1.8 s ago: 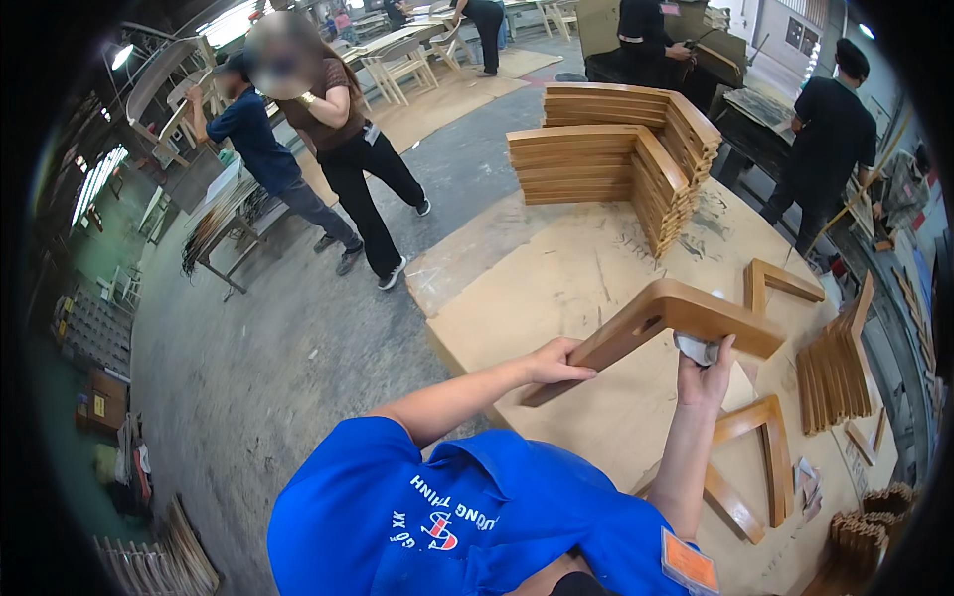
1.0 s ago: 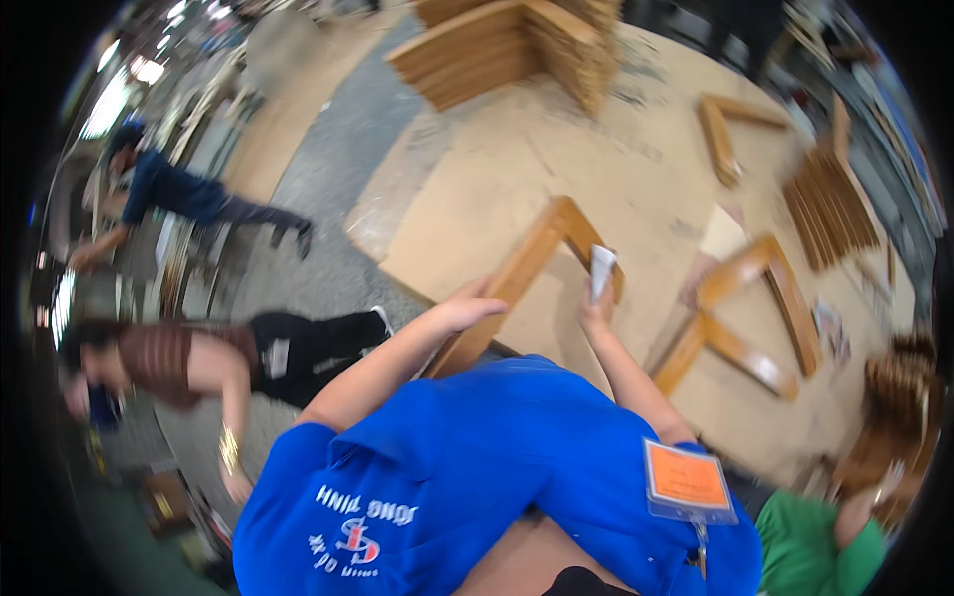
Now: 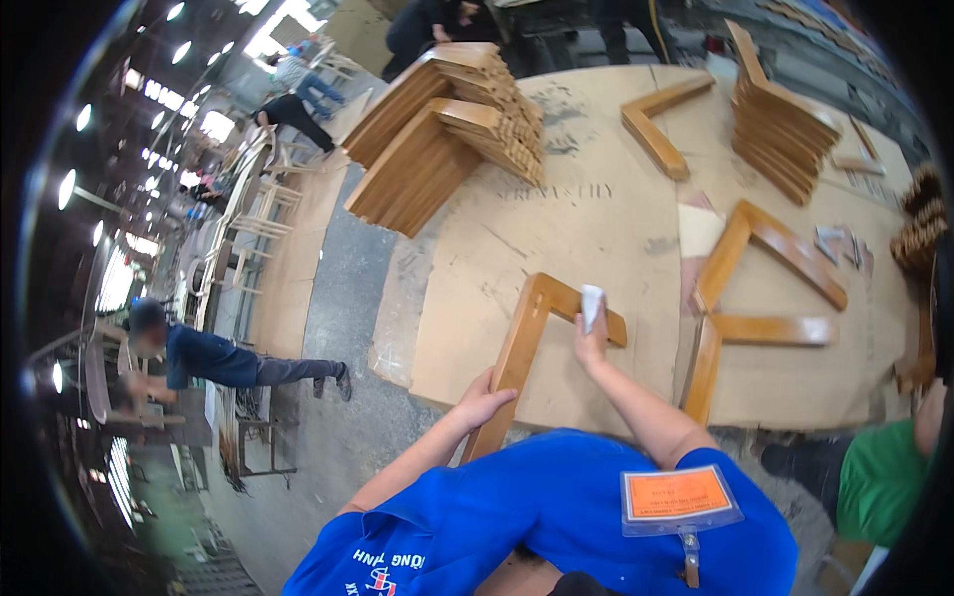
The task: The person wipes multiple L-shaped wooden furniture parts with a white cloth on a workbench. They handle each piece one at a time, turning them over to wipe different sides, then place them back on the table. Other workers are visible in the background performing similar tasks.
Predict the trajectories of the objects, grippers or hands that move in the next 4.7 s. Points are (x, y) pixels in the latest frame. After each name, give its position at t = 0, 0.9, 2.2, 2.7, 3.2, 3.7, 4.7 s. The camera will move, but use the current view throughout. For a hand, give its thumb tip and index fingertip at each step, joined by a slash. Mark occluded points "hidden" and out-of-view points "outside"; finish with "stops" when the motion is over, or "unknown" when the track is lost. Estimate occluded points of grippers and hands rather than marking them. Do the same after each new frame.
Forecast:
L-shaped wooden part: (528, 320) (533, 322) (558, 233) (519, 284) (456, 285) (468, 316) (432, 321)
white folded cloth: (592, 305) (610, 323) (771, 283) (621, 354) (590, 285) (497, 281) (529, 326)
left hand: (513, 391)/(507, 368) (523, 386)/(514, 363) (522, 328)/(516, 312) (464, 244)/(489, 238) (448, 293)/(452, 244) (467, 328)/(452, 273) (423, 342)/(420, 297)
right hand: (579, 312)/(597, 290) (593, 332)/(608, 308) (749, 295)/(744, 250) (590, 378)/(589, 334) (575, 296)/(579, 280) (500, 303)/(497, 267) (524, 330)/(524, 300)

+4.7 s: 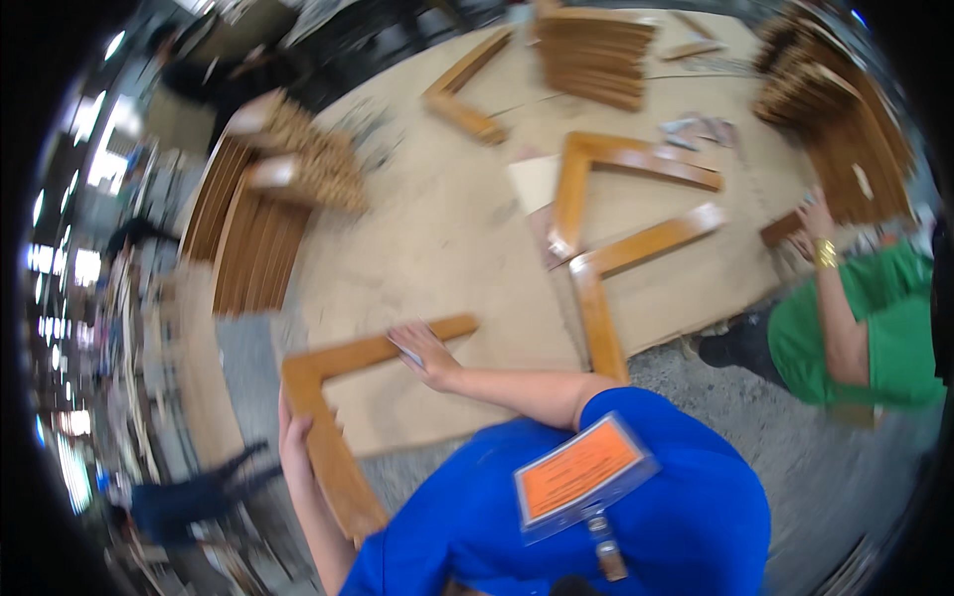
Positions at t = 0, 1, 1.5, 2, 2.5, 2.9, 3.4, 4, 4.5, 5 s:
L-shaped wooden part: (309, 396) (298, 390) (298, 379) (303, 372) (311, 359) (315, 346) (328, 332) (328, 303) (332, 320) (325, 313)
white folded cloth: (405, 352) (394, 347) (384, 347) (411, 335) (457, 324) (322, 282) (315, 279) (308, 440) (329, 338) (349, 284)
left hand: (308, 421)/(290, 378) (297, 415)/(286, 380) (296, 410)/(281, 372) (302, 407)/(284, 361) (302, 386)/(289, 345) (290, 313)/(303, 286) (304, 281)/(312, 259) (307, 261)/(318, 247) (316, 255)/(320, 241) (308, 264)/(318, 246)
right hand: (403, 357)/(389, 330) (396, 359)/(379, 341) (381, 372)/(362, 351) (396, 353)/(384, 331) (446, 328)/(442, 312) (349, 304)/(322, 277) (331, 305)/(308, 280) (325, 426)/(288, 415) (341, 351)/(313, 332) (349, 304)/(332, 273)

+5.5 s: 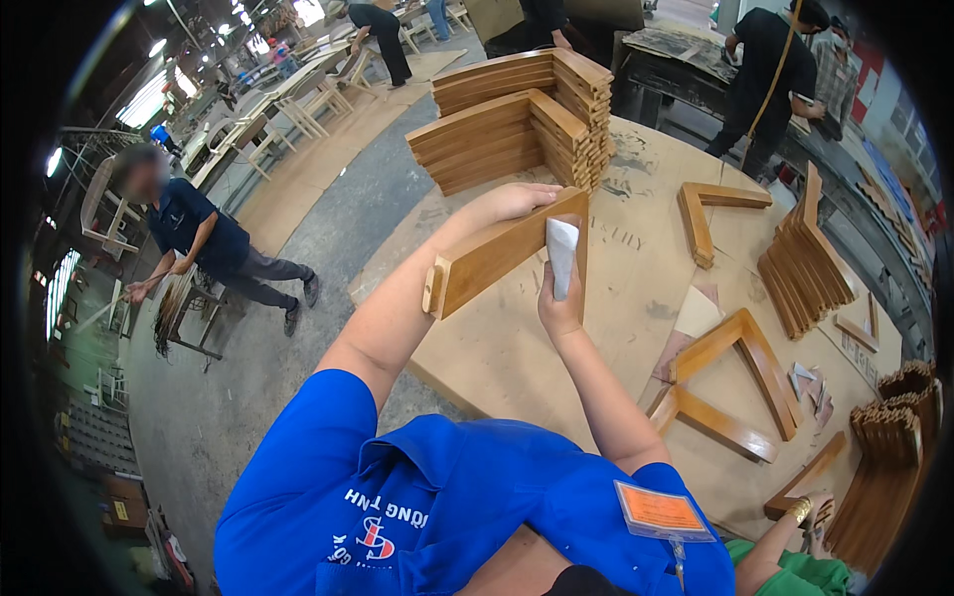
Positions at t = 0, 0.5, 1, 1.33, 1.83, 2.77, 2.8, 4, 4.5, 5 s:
L-shaped wooden part: (522, 238) (513, 244) (515, 266) (554, 245) (591, 239) (512, 135) (508, 127) (507, 102) (513, 94) (513, 94)
white folded cloth: (560, 253) (534, 262) (550, 265) (592, 301) (565, 340) (623, 478) (611, 488) (578, 515) (596, 478) (612, 478)
left hand: (555, 196)/(566, 195) (559, 199)/(567, 196) (565, 216)/(579, 210) (564, 206)/(572, 194) (589, 266)/(573, 244) (469, 176)/(460, 166) (464, 162)/(453, 155) (486, 138)/(472, 116) (485, 280)/(490, 264) (544, 377)/(547, 371)
right hand: (532, 273)/(544, 239) (531, 273)/(545, 239) (545, 264)/(559, 230) (565, 305)/(568, 264) (569, 339)/(558, 316) (628, 457)/(642, 459) (616, 468)/(630, 469) (567, 515)/(577, 517) (592, 479)/(605, 475) (619, 475)/(625, 471)

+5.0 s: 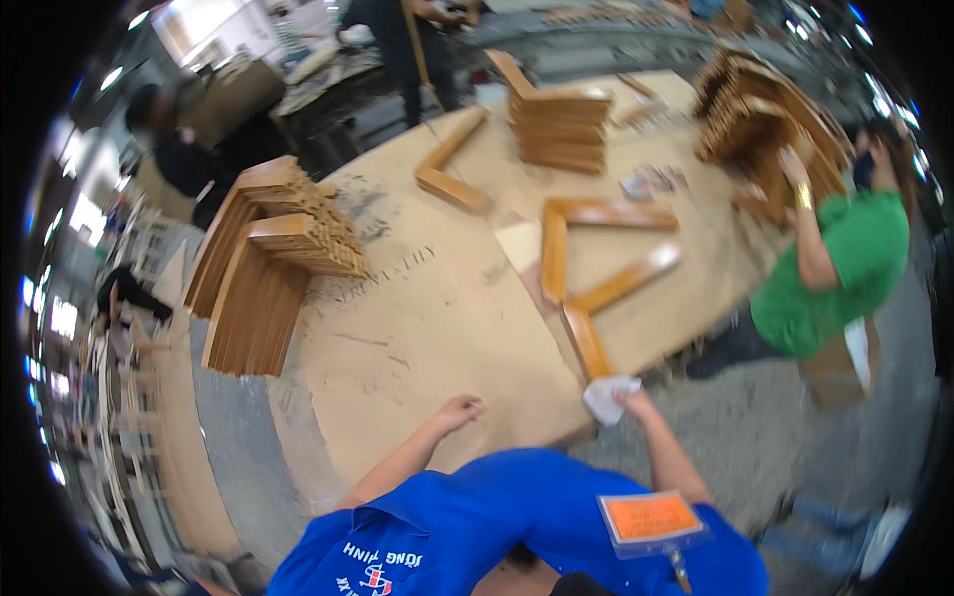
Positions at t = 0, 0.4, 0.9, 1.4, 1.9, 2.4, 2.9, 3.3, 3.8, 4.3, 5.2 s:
white folded cloth: (608, 398) (611, 389) (618, 386) (592, 391) (573, 410) (526, 333) (443, 346) (491, 307) (484, 307) (482, 318) (429, 357)
L-shaped wooden part: (598, 298) (598, 298) (602, 295) (570, 292) (397, 387) (416, 352) (409, 358) (413, 353) (418, 351) (420, 350) (400, 367)
L-shaped wooden part: (602, 307) (602, 307) (608, 303) (571, 303) (396, 404) (406, 369) (396, 363) (395, 355) (404, 347) (407, 344) (365, 371)
left hand: (482, 408)/(479, 401) (581, 372)/(575, 380) (599, 362)/(587, 358) (535, 366)/(515, 336) (378, 459)/(375, 441) (444, 421)/(428, 404) (442, 407)/(416, 413) (442, 409)/(415, 413) (440, 412)/(412, 416) (439, 412)/(411, 416) (443, 406)/(416, 412)
right hand: (609, 391)/(608, 384) (616, 382)/(610, 379) (620, 380)/(610, 376) (600, 384)/(590, 378) (578, 403)/(574, 392) (525, 331)/(527, 320) (446, 362)/(431, 350) (489, 316)/(478, 303) (491, 322)/(477, 302) (493, 330)/(478, 315) (441, 367)/(426, 352)

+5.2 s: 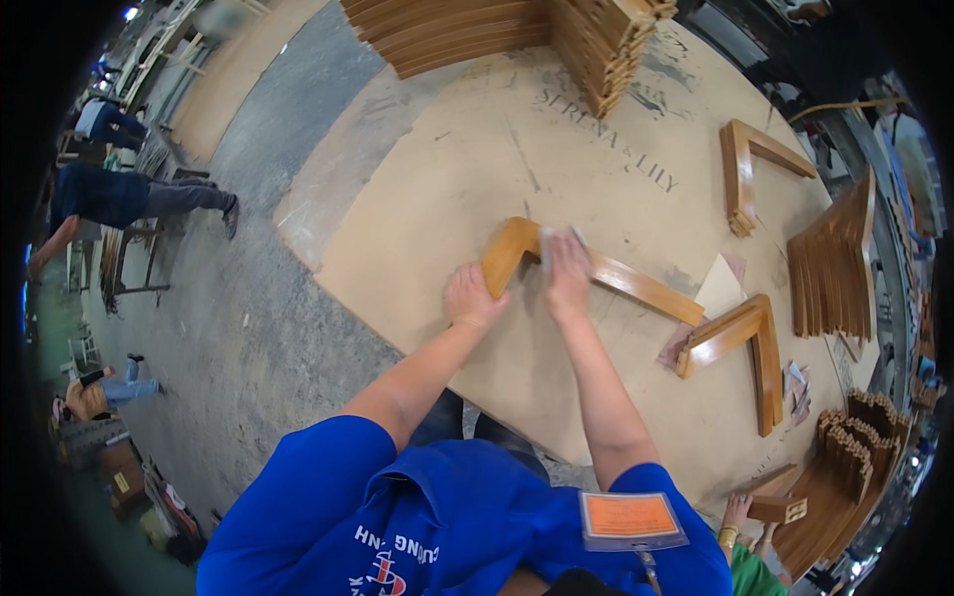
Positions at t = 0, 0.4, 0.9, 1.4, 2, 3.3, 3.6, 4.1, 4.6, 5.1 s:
white folded cloth: (553, 247) (551, 239) (511, 282) (521, 239) (504, 259) (495, 302) (466, 353) (477, 345) (487, 292) (504, 253)
L-shaped wooden part: (531, 235) (599, 268) (560, 245) (588, 259) (559, 243) (564, 244) stops
L-shaped wooden part: (529, 252) (560, 265) stops
left hand: (504, 292)/(478, 265) (519, 294)/(493, 265) (501, 337)/(480, 290) (479, 369)/(457, 324) (479, 364)/(457, 321) (471, 363)/(448, 323) (471, 363)/(455, 328) (470, 360)/(455, 326) (464, 365)/(451, 332) (459, 365)/(446, 332)
right hand: (549, 269)/(556, 241) (545, 258)/(553, 227) (527, 288)/(510, 262) (518, 263)/(510, 239) (508, 276)/(503, 250) (501, 307)/(491, 286) (479, 362)/(464, 343) (495, 357)/(484, 338) (498, 305)/(492, 283) (515, 275)/(510, 249)

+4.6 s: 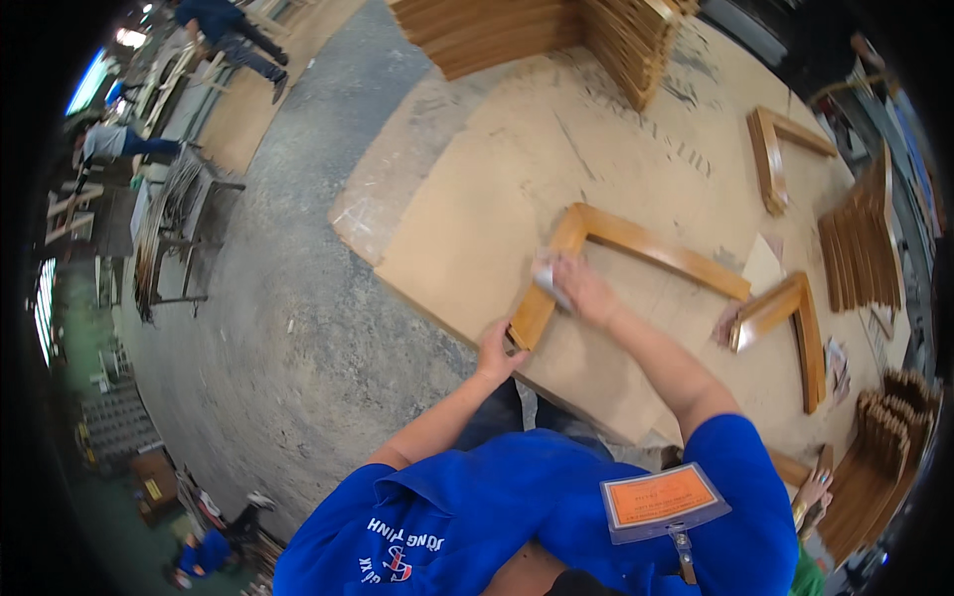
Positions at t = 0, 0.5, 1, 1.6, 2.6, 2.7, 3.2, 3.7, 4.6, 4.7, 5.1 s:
white folded cloth: (549, 279) (562, 240) (628, 318) (675, 353) (708, 381) (734, 387) (716, 411) (702, 390) (700, 392) (701, 394) hidden
L-shaped wooden part: (617, 231) (621, 233) (618, 230) (621, 310) (725, 349) (738, 366) (761, 299) (778, 324) (756, 317) (754, 320) (754, 327)
left hand: (526, 353)/(513, 320) (522, 353)/(508, 320) (528, 346)/(539, 297) (563, 196)/(530, 189) (882, 322)/(885, 277) (830, 380)/(873, 315) (805, 301)/(804, 261) (798, 344)/(817, 279) (795, 321)/(805, 247) (794, 323)/(803, 246) (789, 335)/(803, 255)
right hand: (559, 291)/(553, 269) (574, 262)/(567, 236) (621, 336)/(622, 325) (670, 361)/(672, 347) (696, 364)/(726, 328) (728, 369)/(743, 332) (701, 400)/(750, 396) (702, 379)/(742, 373) (697, 378)/(727, 357) (697, 380)/(727, 358) unknown

